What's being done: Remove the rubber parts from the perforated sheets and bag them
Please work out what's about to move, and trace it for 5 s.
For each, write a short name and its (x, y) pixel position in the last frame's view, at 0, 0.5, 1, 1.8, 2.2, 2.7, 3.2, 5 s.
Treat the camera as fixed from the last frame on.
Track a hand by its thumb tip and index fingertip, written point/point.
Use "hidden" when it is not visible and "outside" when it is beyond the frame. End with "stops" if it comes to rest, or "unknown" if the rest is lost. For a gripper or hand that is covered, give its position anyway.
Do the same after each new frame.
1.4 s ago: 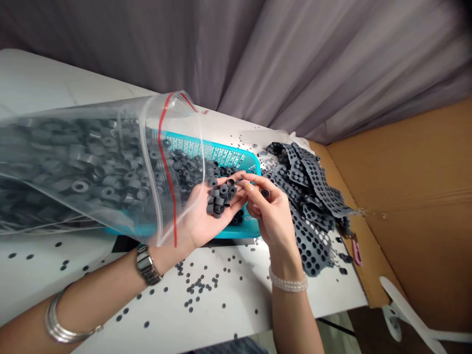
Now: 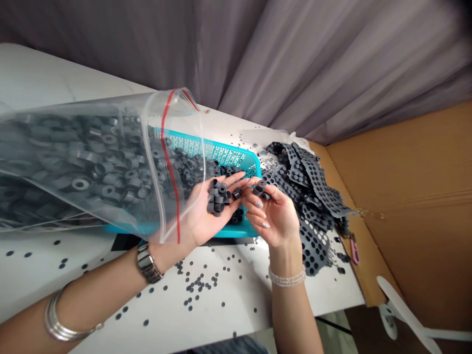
small bunch of grey rubber rings: (260, 190) (264, 198) (265, 198) (266, 200) (265, 200) (265, 200) (269, 195) hidden
right hand: (262, 184)/(254, 186) (266, 183)/(268, 196) (271, 180)/(263, 193) (249, 191)/(246, 184) (245, 192)/(242, 185) (246, 192)/(244, 186) (278, 176)/(265, 184) (169, 111)/(159, 116)

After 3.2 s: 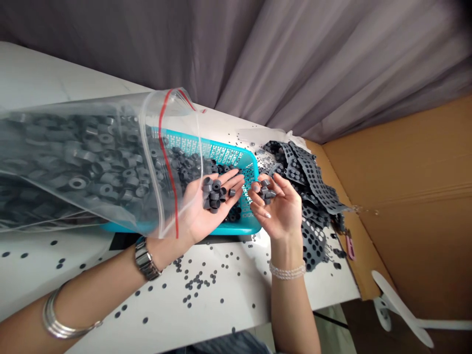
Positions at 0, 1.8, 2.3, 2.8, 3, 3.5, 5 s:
small bunch of grey rubber rings: hidden hidden hidden hidden hidden (234, 188) (250, 192)
right hand: (275, 174)/(262, 182) (166, 109)/(156, 115) (231, 147)/(224, 143) (231, 196)/(230, 182) (237, 193)/(231, 179) (243, 185)/(239, 178) (231, 183)/(232, 178)

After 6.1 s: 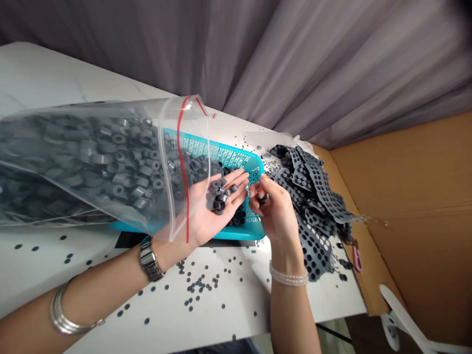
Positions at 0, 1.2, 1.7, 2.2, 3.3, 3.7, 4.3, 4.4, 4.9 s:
small bunch of grey rubber rings: hidden hidden hidden hidden hidden (233, 195) (256, 201) (254, 196) (245, 184)
right hand: (266, 176)/(263, 196) (269, 177)/(255, 175) (190, 78)/(163, 97) (235, 187)/(234, 172) (237, 197)/(231, 191) (233, 202)/(230, 193) (251, 181)/(248, 184) (237, 186)/(237, 183) (249, 184)/(244, 184)

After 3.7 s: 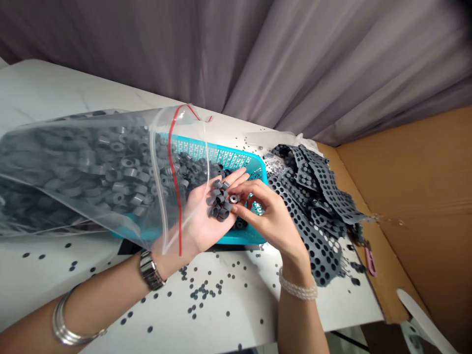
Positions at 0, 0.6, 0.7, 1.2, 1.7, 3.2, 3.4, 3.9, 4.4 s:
small bunch of grey rubber rings: (234, 199) (257, 204) (255, 199) (246, 187) (260, 195) (269, 191) (272, 193) (263, 207) (276, 190)
right hand: (234, 206)/(230, 196) (251, 184)/(248, 186) (237, 189)/(238, 186) (249, 187)/(244, 186) (263, 176)/(259, 189) (272, 184)/(266, 190) (277, 177)/(267, 190) (238, 202)/(235, 201) (276, 193)/(275, 198)

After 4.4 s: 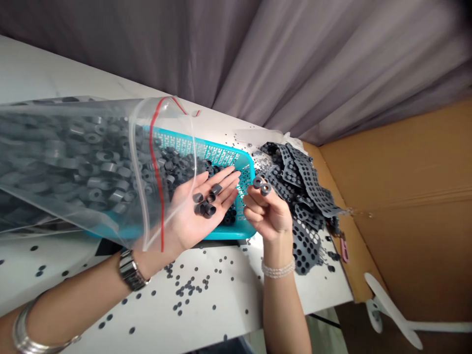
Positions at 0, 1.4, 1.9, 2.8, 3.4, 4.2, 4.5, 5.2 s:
handful of grey rubber rings: (206, 202) (207, 201) (211, 203) (216, 206) (214, 205) (212, 203) stops
small bunch of grey rubber rings: (262, 186) (249, 199) (253, 196) (256, 201) (255, 181) (248, 201) (255, 200) (263, 205)
left hand: (213, 173)/(232, 168) (211, 174)/(230, 168) (223, 181)/(233, 170) (231, 184)/(236, 172) (221, 176)/(236, 174) (213, 171)/(234, 169) stops
right hand: (262, 189)/(262, 194) (229, 185)/(222, 182) (233, 186)/(232, 186) (235, 193)/(227, 191) (257, 178)/(258, 193) (225, 200)/(220, 189) (235, 192)/(233, 190) (242, 199)/(237, 191)

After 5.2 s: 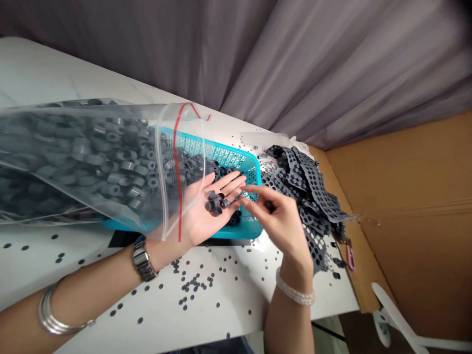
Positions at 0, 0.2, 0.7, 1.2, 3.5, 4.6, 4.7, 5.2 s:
small bunch of grey rubber rings: (268, 206) (256, 210) (262, 206) (253, 186) hidden hidden hidden hidden
left hand: (218, 174)/(237, 170) (218, 172)/(239, 170) (219, 173)/(237, 169) (220, 174)/(238, 172) (220, 177)/(226, 173) (223, 177)/(241, 171) (224, 177)/(241, 173) (227, 178)/(244, 174)
right hand: (249, 199)/(244, 192) (228, 209)/(225, 200) (238, 200)/(236, 194) (256, 184)/(254, 194) (250, 153)/(238, 147) (235, 206)/(226, 187) (234, 208)/(224, 189) (239, 206)/(228, 198)

